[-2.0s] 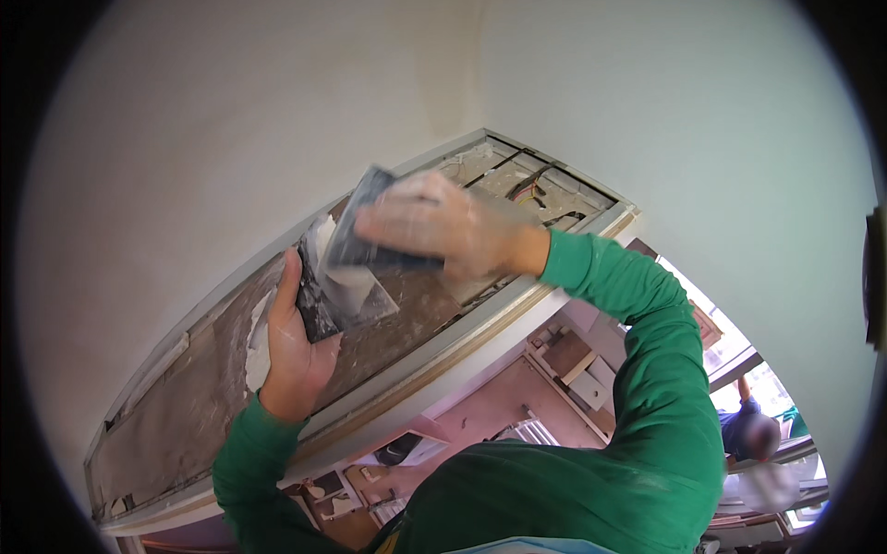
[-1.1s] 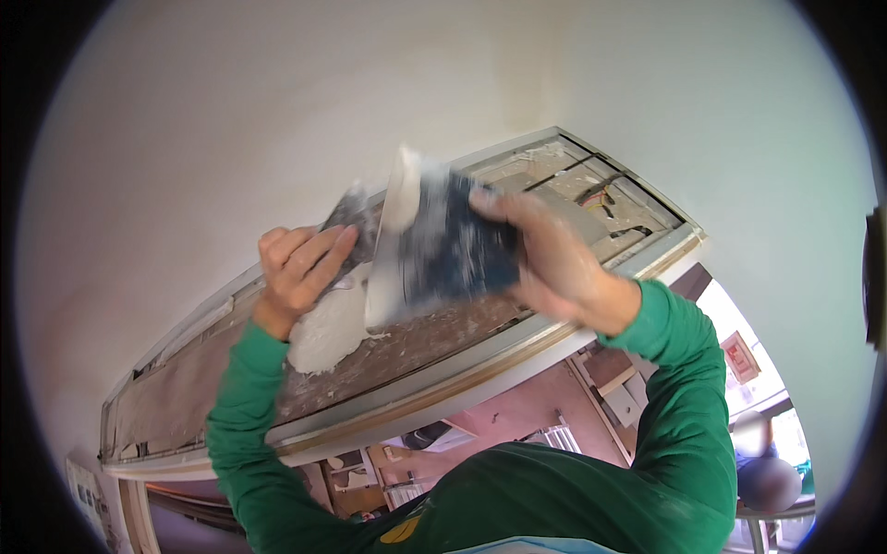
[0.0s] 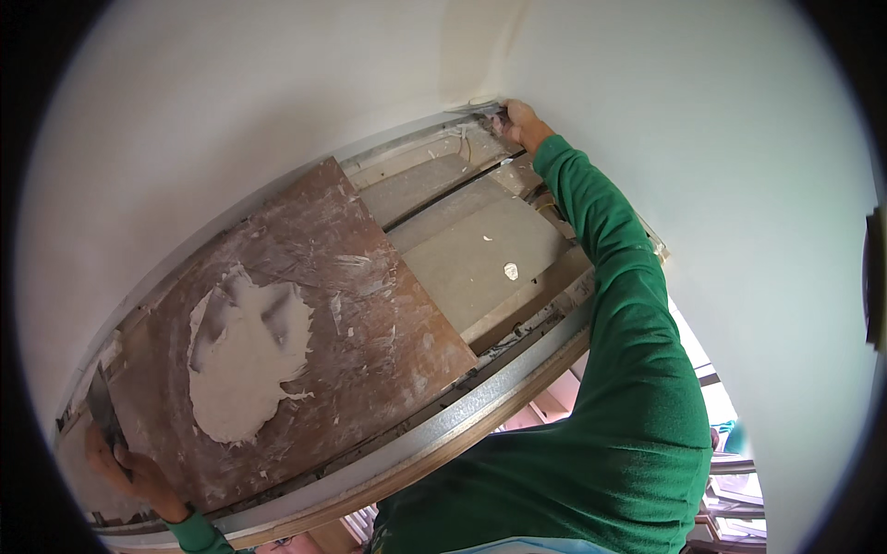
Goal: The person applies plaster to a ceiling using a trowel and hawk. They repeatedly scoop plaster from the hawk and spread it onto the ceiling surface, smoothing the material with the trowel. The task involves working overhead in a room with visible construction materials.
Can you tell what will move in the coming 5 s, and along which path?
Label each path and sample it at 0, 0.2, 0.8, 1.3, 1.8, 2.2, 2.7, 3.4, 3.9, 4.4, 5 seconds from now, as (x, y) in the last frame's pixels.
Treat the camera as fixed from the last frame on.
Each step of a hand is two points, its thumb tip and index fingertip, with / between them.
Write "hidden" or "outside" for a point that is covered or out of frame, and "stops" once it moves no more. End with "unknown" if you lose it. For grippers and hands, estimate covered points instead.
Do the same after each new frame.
wide dark steel plaster scraper: (484, 109) (481, 107) (501, 6) (499, 42) (495, 79) (481, 106) (488, 62) outside outside hidden (444, 472)
smaller plaster-coated steel scraper: (104, 404) (106, 407) (106, 412) (106, 430) (107, 398) (107, 400) (107, 402) (106, 401) (110, 393) (113, 393) (273, 373)
left hand: (111, 444)/(91, 424) (113, 444)/(93, 425) (113, 449)/(95, 427) (115, 463)/(95, 441) (110, 431)/(96, 414) (111, 431)/(97, 414) (109, 431)/(94, 414) (110, 432)/(94, 414) (114, 424)/(100, 405) (113, 416)/(103, 398) (221, 326)/(326, 295)
right hand: (500, 101)/(490, 104) (500, 98)/(489, 100) outside outside (524, 75)/(516, 76) (501, 100)/(490, 100) (513, 53)/(499, 57) outside outside unknown

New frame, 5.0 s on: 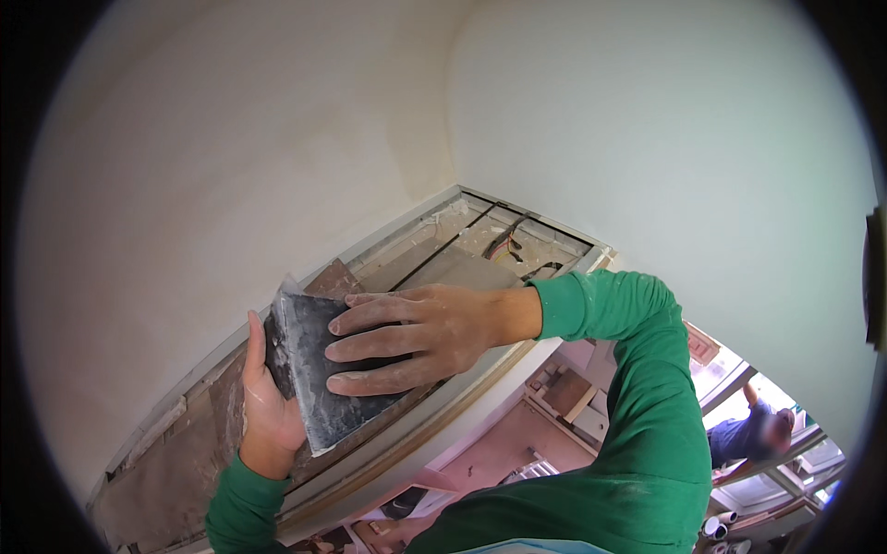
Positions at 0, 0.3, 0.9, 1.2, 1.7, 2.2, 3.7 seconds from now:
wide dark steel plaster scraper: (340, 367) (346, 254) (459, 194) (453, 192) (438, 163) (436, 92) outside
smaller plaster-coated steel scraper: (280, 339) (304, 344) (223, 384) (226, 391) (225, 397) (223, 390) (222, 383)
left hand: (258, 314)/(305, 303) (256, 324)/(283, 310) (233, 395)/(199, 375) (236, 412)/(197, 377) (229, 413)/(197, 387) (190, 395)/(196, 375) (192, 390)/(203, 369)
right hand: (394, 368)/(340, 372) (394, 271)/(347, 258) (466, 184)/(459, 186) (462, 178)/(453, 178) (452, 148)/(445, 158) (455, 78)/(445, 91) outside

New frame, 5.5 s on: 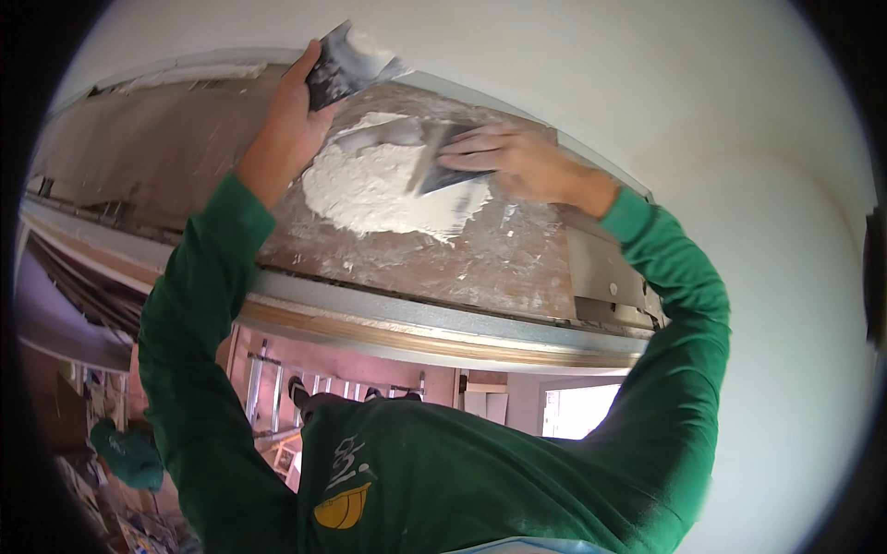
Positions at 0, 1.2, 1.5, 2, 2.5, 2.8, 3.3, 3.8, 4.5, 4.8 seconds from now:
wide dark steel plaster scraper: (446, 157) (491, 152) (577, 113) (547, 139) (593, 262) (641, 176) (622, 172) (620, 168) (698, 119) (759, 123)
smaller plaster-coated steel scraper: (349, 65) (432, 166) (436, 152) (417, 111) (559, 214) (498, 165) (368, 124) (352, 121) (392, 121) (380, 126)
left hand: (320, 48)/(333, 47) (416, 111)/(448, 133) (409, 101)/(438, 119) (364, 58)/(412, 69) (527, 237)/(586, 173) (448, 192)/(500, 151) (353, 140)/(376, 108) (331, 118)/(343, 106) (355, 133)/(375, 115) (359, 134)/(384, 114)
right hand: (501, 176)/(456, 166) (529, 202)/(506, 154) (579, 155)/(582, 121) (577, 151)/(562, 138) (631, 254)/(613, 232) (669, 202)/(658, 181) (641, 185)/(637, 176) (639, 172)/(633, 167) (721, 127)/(714, 122) (778, 136)/(773, 125)

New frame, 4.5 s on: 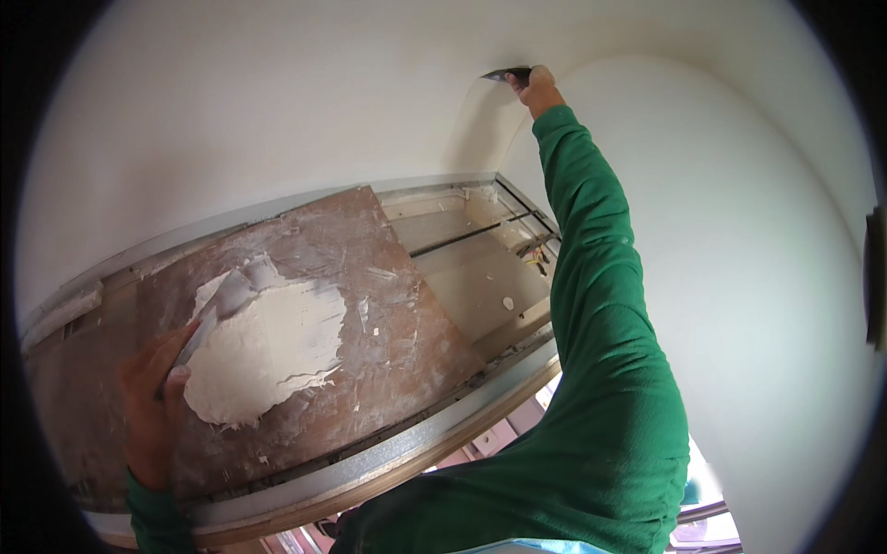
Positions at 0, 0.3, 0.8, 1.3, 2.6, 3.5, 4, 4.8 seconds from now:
wide dark steel plaster scraper: (506, 75) (568, 40) (688, 44) (613, 312) (459, 166) (554, 41) (680, 36) (469, 426)
smaller plaster-coated steel scraper: (201, 330) (194, 346) (197, 331) (379, 268) (206, 324) (222, 322) (224, 320) (360, 319)
left hand: (181, 368)/(186, 331) (184, 368)/(190, 331) (172, 346)/(173, 323) (339, 231)/(381, 234) (191, 331)/(172, 290) (199, 331)/(197, 279) (165, 296)/(203, 274) (333, 280)/(394, 287)
right hand: (532, 68)/(523, 67) (594, 40)/(584, 32) (707, 60)/(698, 41) (645, 345)/(624, 274) (474, 155)/(468, 153) (579, 43)/(570, 34) (707, 57)/(694, 42) (504, 395)/(486, 402)

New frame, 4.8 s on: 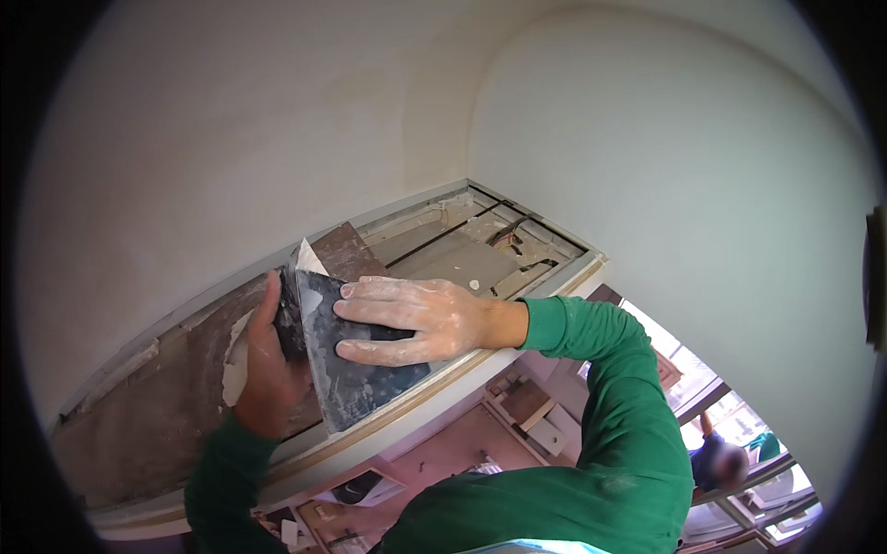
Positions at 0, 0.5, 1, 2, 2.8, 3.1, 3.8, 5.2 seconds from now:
wide dark steel plaster scraper: (353, 353) (399, 216) (377, 206) (423, 191) (437, 75) (483, 26) outside (412, 229)
smaller plaster-coated steel scraper: (294, 298) (244, 254) (281, 288) (184, 357) (179, 367) (183, 365) (195, 347) (286, 217)
left hand: (273, 277)/(312, 275) (202, 287)/(220, 256) (278, 318)/(278, 279) (176, 378)/(173, 353) (179, 377)/(175, 350) (184, 372)/(182, 341) (175, 358)/(174, 347) (243, 218)/(263, 199)
right hand: (390, 334)/(352, 329) (425, 206)/(405, 211) (413, 195)/(396, 193) (428, 179)/(419, 182) (440, 69)/(445, 70) (504, 15)/(496, 10) outside (423, 233)/(407, 224)

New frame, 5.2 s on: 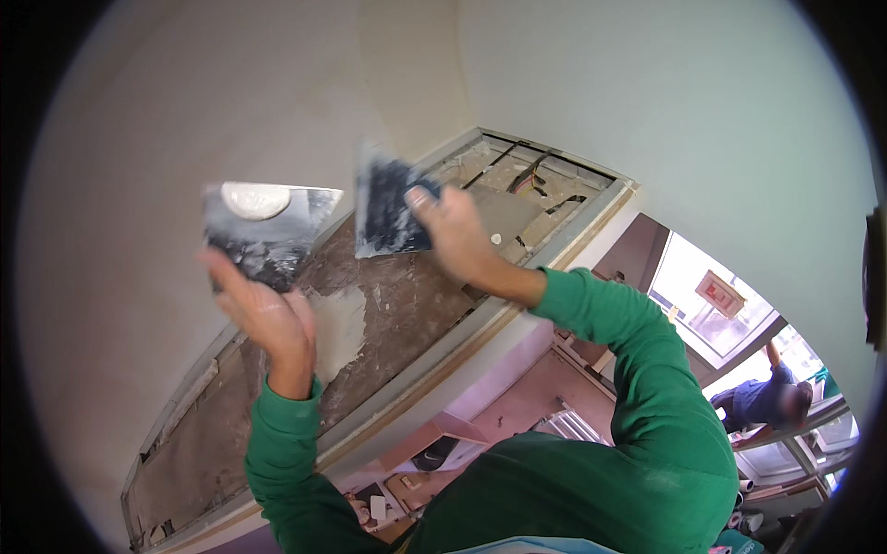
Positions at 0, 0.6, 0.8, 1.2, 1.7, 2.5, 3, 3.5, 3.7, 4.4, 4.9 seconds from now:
wide dark steel plaster scraper: (395, 205) (426, 144) (434, 159) (431, 162) (421, 118) outside outside (409, 83) (336, 329) (463, 146) (436, 133)
smaller plaster-coated steel scraper: (263, 233) (289, 314) (265, 360) (244, 368) (244, 361) (242, 366) (240, 374) (249, 333) (281, 304) (258, 341) (269, 338)
left hand: (220, 250)/(241, 223) (294, 343)/(284, 314) (274, 382)/(260, 354) (247, 383)/(237, 359) (249, 387)/(237, 360) (250, 390)/(233, 362) (245, 391)/(231, 363) (212, 340)/(228, 320) (254, 286)/(291, 271) (225, 338)/(238, 323) (234, 336)/(248, 324)
right hand: (405, 207)/(391, 201) (439, 136)/(430, 137) (442, 150)/(438, 149) (442, 151)/(437, 150) (433, 102)/(423, 107) outside outside (436, 113)/(414, 92) (385, 320)/(327, 331) (465, 130)/(457, 136) (439, 118)/(441, 123)

